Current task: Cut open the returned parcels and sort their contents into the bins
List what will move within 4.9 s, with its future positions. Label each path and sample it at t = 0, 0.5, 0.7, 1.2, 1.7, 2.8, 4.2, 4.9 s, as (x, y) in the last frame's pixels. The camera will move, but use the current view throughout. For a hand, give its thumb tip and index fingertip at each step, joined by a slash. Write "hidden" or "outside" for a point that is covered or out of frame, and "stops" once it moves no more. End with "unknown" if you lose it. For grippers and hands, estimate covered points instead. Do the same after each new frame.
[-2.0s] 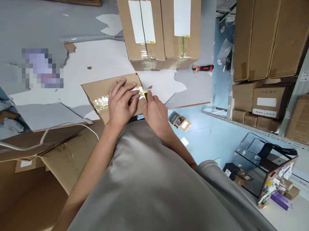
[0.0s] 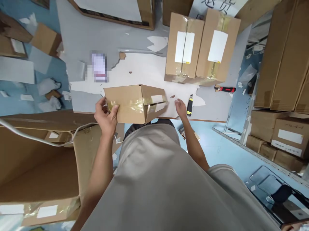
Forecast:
taped cardboard parcel: (136, 103) (151, 99) (152, 95) (152, 96) (153, 96) (152, 101) (133, 105) (133, 105)
white paper slip with red stamp: hidden hidden hidden (170, 105) (170, 105) (170, 105) (145, 112) (143, 112)
left hand: (117, 103)/(106, 97) (125, 95)/(126, 95) (129, 93)/(132, 92) (133, 108)/(130, 106) (135, 114)/(135, 104) (150, 106)/(152, 101) (144, 101)/(145, 95) (142, 99)/(142, 95)
right hand: (176, 100)/(176, 99) (175, 99)/(174, 96) (177, 100)/(178, 96) (172, 100)/(176, 86) (178, 78)/(179, 84) (169, 103)/(172, 90) (152, 117)/(157, 120) (149, 117)/(154, 120)

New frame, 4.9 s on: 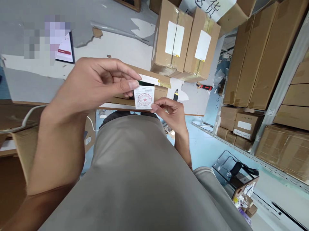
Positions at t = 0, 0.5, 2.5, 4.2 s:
taped cardboard parcel: (133, 92) (133, 92) (138, 87) (146, 95)
green product box: hidden hidden (151, 89) (123, 74)
left hand: (143, 84)/(140, 80) (146, 80)/(141, 78) (146, 90)/(147, 87) outside/(117, 11)
right hand: (148, 104)/(150, 109) (148, 100)/(151, 106) (163, 93)/(164, 78) (130, 100)/(128, 92)

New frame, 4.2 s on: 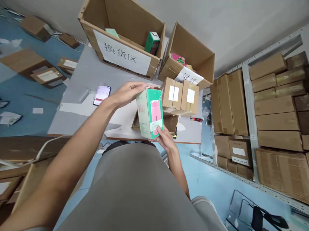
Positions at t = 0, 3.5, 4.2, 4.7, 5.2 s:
taped cardboard parcel: (162, 124) hidden hidden outside hidden

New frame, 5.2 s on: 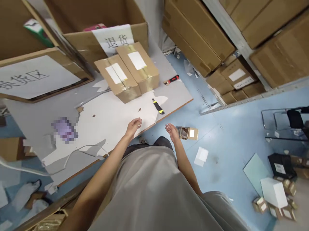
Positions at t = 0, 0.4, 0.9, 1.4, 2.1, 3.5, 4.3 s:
taped cardboard parcel: (117, 78) (119, 86) (123, 117) (126, 122) (126, 115) (123, 115) (123, 114)
left hand: (143, 121)/(142, 119) (123, 99)/(108, 96) (121, 130)/(106, 131) (122, 134)/(115, 133) (105, 137)/(100, 129) (107, 133)/(106, 129) (108, 135)/(108, 133)
right hand: (168, 124)/(168, 125) (135, 91)/(136, 89) (138, 108)/(135, 102) (140, 118)/(140, 111) (133, 117)/(134, 114) (137, 115)/(137, 112) (139, 115)/(139, 113)

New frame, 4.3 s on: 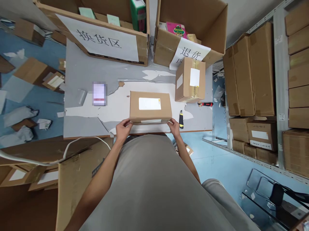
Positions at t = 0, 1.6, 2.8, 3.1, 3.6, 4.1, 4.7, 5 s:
taped cardboard parcel: (151, 108) (139, 115) (149, 112) (149, 112) (147, 114) stops
taped cardboard parcel: (191, 80) (191, 80) (178, 75) stops
yellow and black utility knife: (181, 119) (181, 119) (181, 119) (181, 119) (177, 112) (141, 114) (151, 113) (184, 113)
left hand: (132, 122)/(132, 119) (115, 116)/(114, 116) (171, 91)/(169, 86) (152, 95)/(144, 87) (131, 116)/(132, 112) stops
right hand: (167, 120)/(166, 118) (150, 123)/(149, 115) unknown

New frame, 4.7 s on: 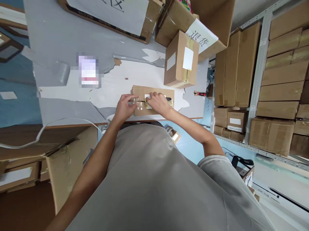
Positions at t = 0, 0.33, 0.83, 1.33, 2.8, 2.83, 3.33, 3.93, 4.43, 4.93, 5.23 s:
taped cardboard parcel: (153, 101) (154, 102) (149, 101) (156, 94) (163, 100) (163, 100) (163, 99) (165, 100) (175, 99) (166, 97) (165, 98)
yellow and black utility knife: (159, 99) (187, 101) (177, 105) (180, 100) (156, 108) (156, 108) (153, 106) (154, 112) (183, 109) (182, 102) (181, 100)
left hand: (138, 104)/(138, 97) (138, 103)/(136, 97) (128, 100)/(123, 97) (126, 98)/(122, 95) (154, 91)/(151, 88) (154, 92)/(151, 88) (152, 92)/(149, 88) (155, 90)/(145, 87) (169, 94)/(162, 86) (176, 101)/(176, 96) (177, 102)/(178, 95)
right hand: (151, 99)/(149, 101) (180, 102)/(176, 103) (175, 103)/(171, 104) (179, 99)/(173, 101) (156, 110)/(157, 103) (156, 110)/(157, 104) (159, 113)/(155, 111) (159, 118)/(154, 114) (183, 110)/(180, 102) (181, 104)/(178, 96) (181, 105)/(178, 97)

